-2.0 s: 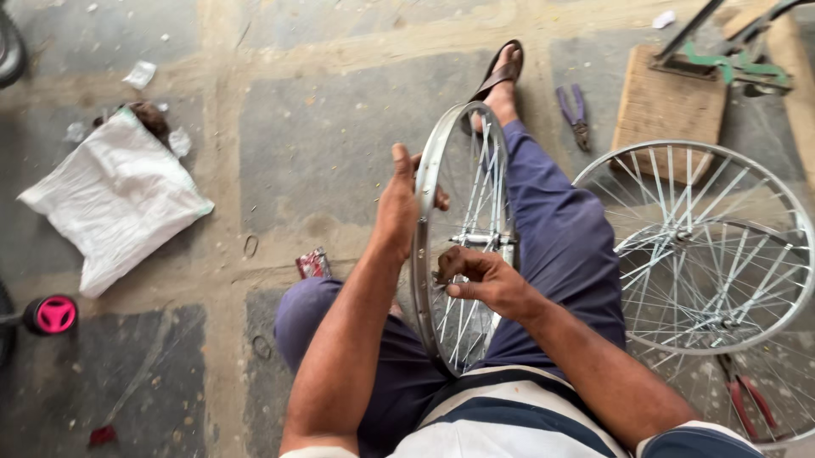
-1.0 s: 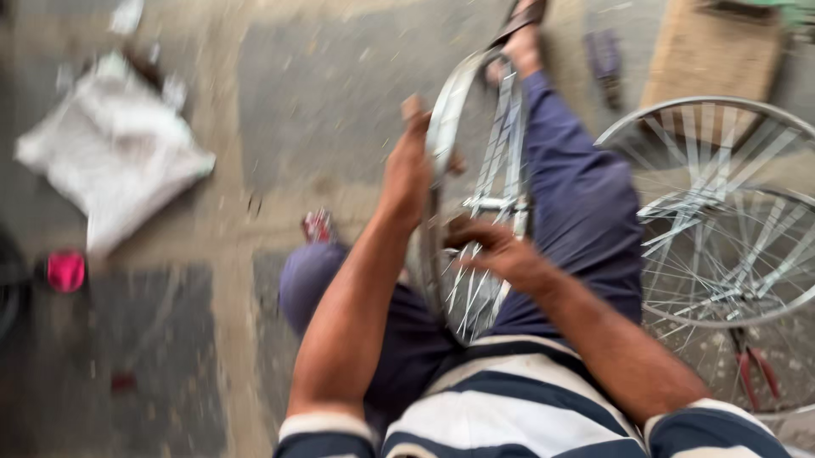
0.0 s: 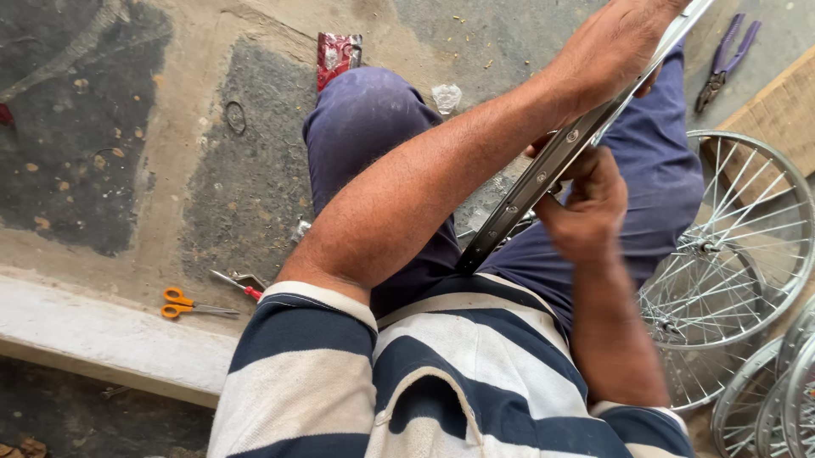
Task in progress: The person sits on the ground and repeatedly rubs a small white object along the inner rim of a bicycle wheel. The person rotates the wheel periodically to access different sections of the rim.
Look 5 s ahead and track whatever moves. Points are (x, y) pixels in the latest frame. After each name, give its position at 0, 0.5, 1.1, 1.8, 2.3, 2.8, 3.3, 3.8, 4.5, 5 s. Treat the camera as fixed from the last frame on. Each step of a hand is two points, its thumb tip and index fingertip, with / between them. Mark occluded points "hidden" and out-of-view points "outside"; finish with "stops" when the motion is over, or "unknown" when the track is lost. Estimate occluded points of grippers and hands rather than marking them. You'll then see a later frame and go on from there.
silver spoked bicycle wheel: (579, 134) (586, 139) (583, 139) (576, 142) (602, 124) (594, 123) (601, 126) (594, 130) (591, 136) (588, 133)
small silvery-white spoke key: (562, 191) (554, 196) (555, 187) (545, 205) (554, 194) (564, 180) (561, 175) (564, 178) (570, 185) (574, 175)
left hand: outside/(654, 70) outside/(652, 73) outside/(652, 70) outside/(678, 14) outside outside outside/(669, 3) outside outside outside/(666, 26)
right hand: (541, 180)/(566, 160) (548, 195)/(529, 158) (531, 168)/(550, 154) (532, 216)/(534, 199) (559, 153)/(548, 154) (553, 181)/(563, 173) (536, 176)/(551, 147) (536, 190)/(555, 139) (543, 190)/(558, 151) (543, 180)/(571, 159)

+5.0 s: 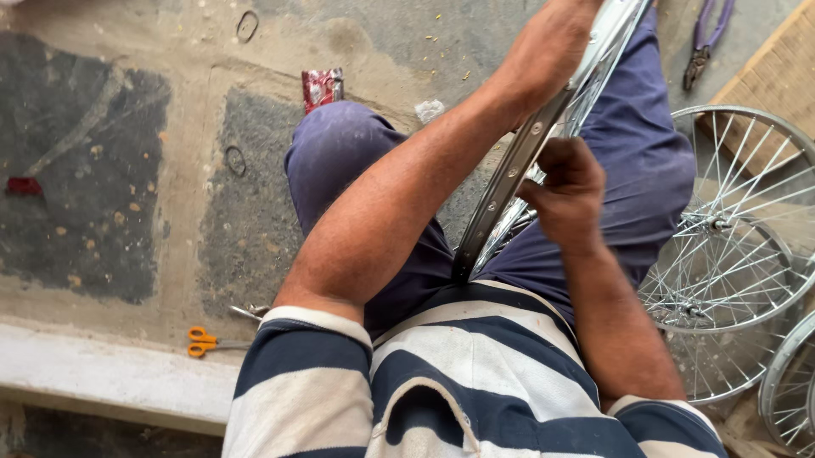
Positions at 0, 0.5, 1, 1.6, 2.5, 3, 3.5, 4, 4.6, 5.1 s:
small silvery-white spoke key: (535, 177) (530, 180) (526, 190) (500, 161) (500, 163) (515, 170) (524, 174) (513, 195) (523, 164) (527, 183)
left hand: outside/(608, 21) outside/(607, 18) outside outside outside/(572, 5) outside outside outside outside/(605, 6) outside
right hand: (507, 186)/(530, 162) (495, 181)/(506, 148) (506, 185)/(499, 158) (488, 162)/(480, 140) (487, 184)/(474, 155) (511, 181)/(505, 162) (517, 188)/(501, 153) (499, 198)/(501, 193) (531, 163)/(521, 149) (518, 191)/(524, 179)

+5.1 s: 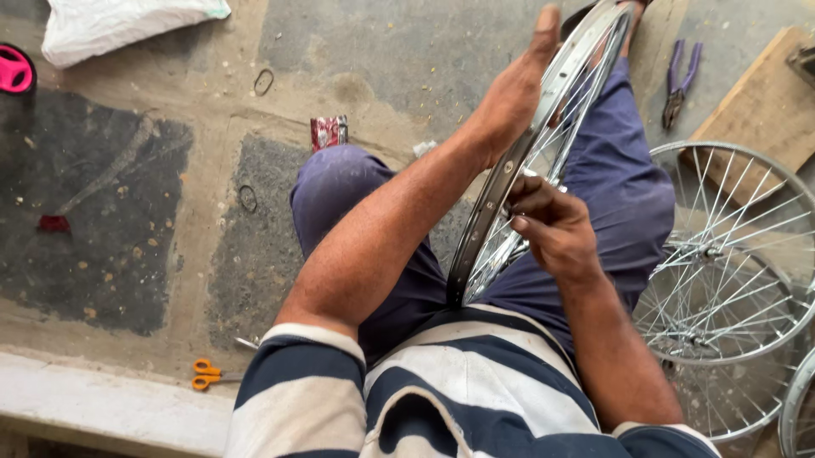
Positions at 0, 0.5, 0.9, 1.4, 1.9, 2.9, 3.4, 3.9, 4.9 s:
left hand: (540, 31)/(565, 35) (550, 34)/(581, 54) (550, 34)/(576, 51) (546, 37)/(571, 76) (542, 39)/(569, 51) (535, 35)/(569, 56) (551, 37)/(576, 52) (556, 37)/(575, 28) (545, 37)/(563, 36)
right hand: (507, 222)/(511, 210) (500, 217)/(509, 185) (494, 222)/(499, 185) (495, 217)/(504, 195) (492, 227)/(496, 185) (491, 227)/(494, 182) (509, 218)/(515, 200) (512, 196)/(523, 182) (504, 220)/(500, 201)

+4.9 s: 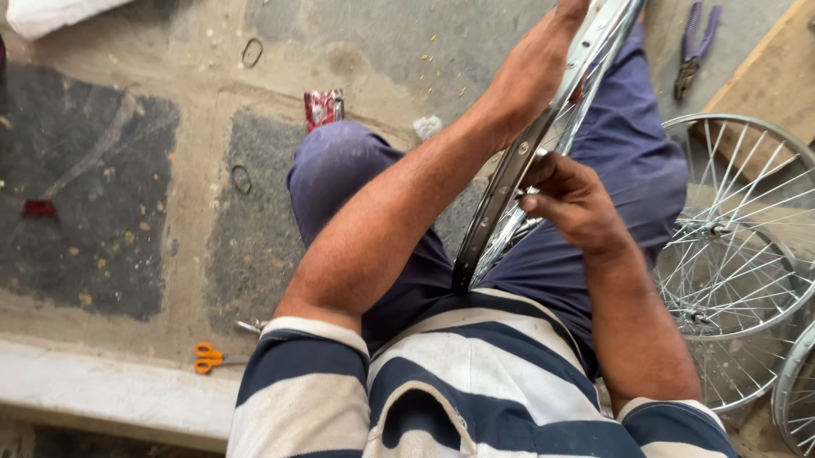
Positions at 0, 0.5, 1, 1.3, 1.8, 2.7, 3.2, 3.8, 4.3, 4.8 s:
silver spoked bicycle wheel: (545, 137) (547, 139) (555, 143) (553, 143) (557, 140) (542, 134) (577, 130) (530, 187) (533, 195) (541, 165)
small silvery-white spoke key: (526, 193) (547, 165) (544, 180) (542, 180) (538, 200) (531, 183) (534, 177) (538, 170) hidden hidden
left hand: (570, 7)/(586, 6) (593, 21)/(614, 9) (618, 22)/(622, 49) (607, 36)/(619, 26) (612, 37)/(612, 38) (598, 83)/(580, 39) (572, 158)/(583, 59) (550, 141)/(562, 108) (595, 155)/(576, 134) (554, 162)/(556, 85)
right hand: (515, 207)/(511, 188) (541, 179)/(557, 164) (553, 179)/(535, 149) (541, 187)/(531, 146) (517, 197)/(528, 167) (517, 200)/(528, 178) (545, 183)/(553, 153) (527, 176)/(535, 142) (535, 177)/(533, 156) (606, 134)/(618, 123)

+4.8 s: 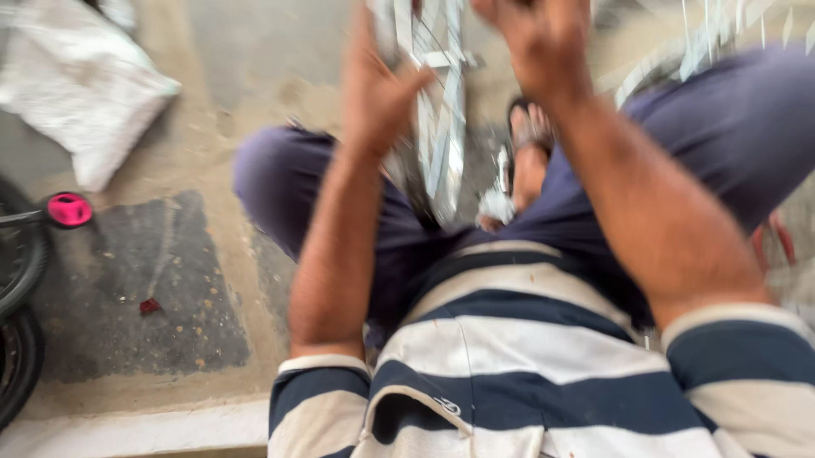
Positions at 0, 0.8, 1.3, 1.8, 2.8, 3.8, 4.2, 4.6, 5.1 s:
silver spoked bicycle wheel: (427, 83) (434, 30) (423, 29) (429, 19) (410, 27) (413, 26) (422, 25) (422, 31) (423, 34)
left hand: (435, 72)/outside (437, 136)/(373, 28) (436, 152)/(364, 48) (430, 157)/(355, 57) (455, 93)/outside (418, 156)/(350, 43) (434, 164)/(355, 49) (427, 164)/(352, 53) (427, 166)/(356, 54)
right hand: (489, 5)/outside (468, 46)/(447, 37) (453, 91)/(427, 46) (428, 91)/(425, 58) (443, 106)/(408, 91) (404, 81)/(409, 51) (412, 67)/(407, 52) (406, 84)/(438, 73) (437, 99)/(416, 41)

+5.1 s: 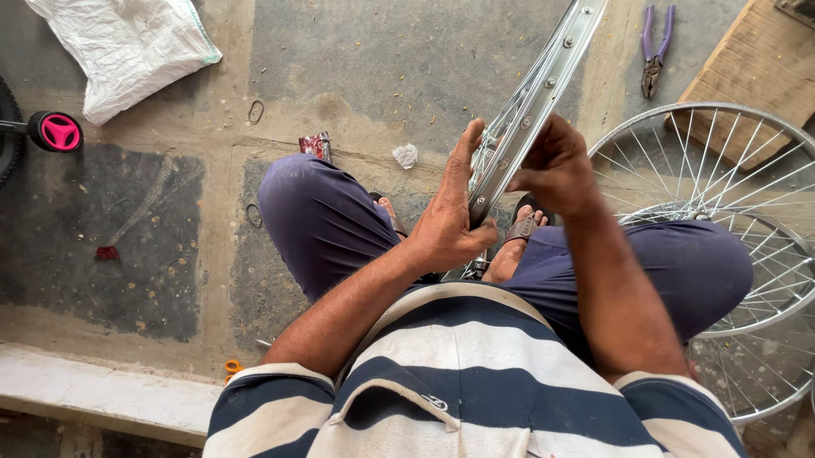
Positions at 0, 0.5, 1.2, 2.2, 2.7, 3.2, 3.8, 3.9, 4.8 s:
silver spoked bicycle wheel: (525, 127) (530, 122) (507, 121) (511, 119) (501, 124) (509, 129) (513, 121) (510, 120) (504, 127)
small silvery-white spoke key: hidden hidden (519, 146) (515, 162) hidden hidden (505, 176) (500, 177) (495, 179)
left hand: (483, 226)/(469, 123) (483, 225)/(470, 123) (489, 190)/(472, 105) (478, 228)/(460, 130) (478, 224)/(455, 128) (481, 229)/(460, 134) (471, 231)/(446, 134) (473, 227)/(448, 132) (469, 235)/(451, 138)
right hand: (511, 176)/(511, 129) (522, 173)/(491, 148) (530, 160)/(535, 146) (526, 162)/(518, 137) (518, 167)/(517, 144) (527, 157)/(503, 150) (469, 159)/(465, 151) (485, 183)/(472, 151) (491, 186)/(476, 144)

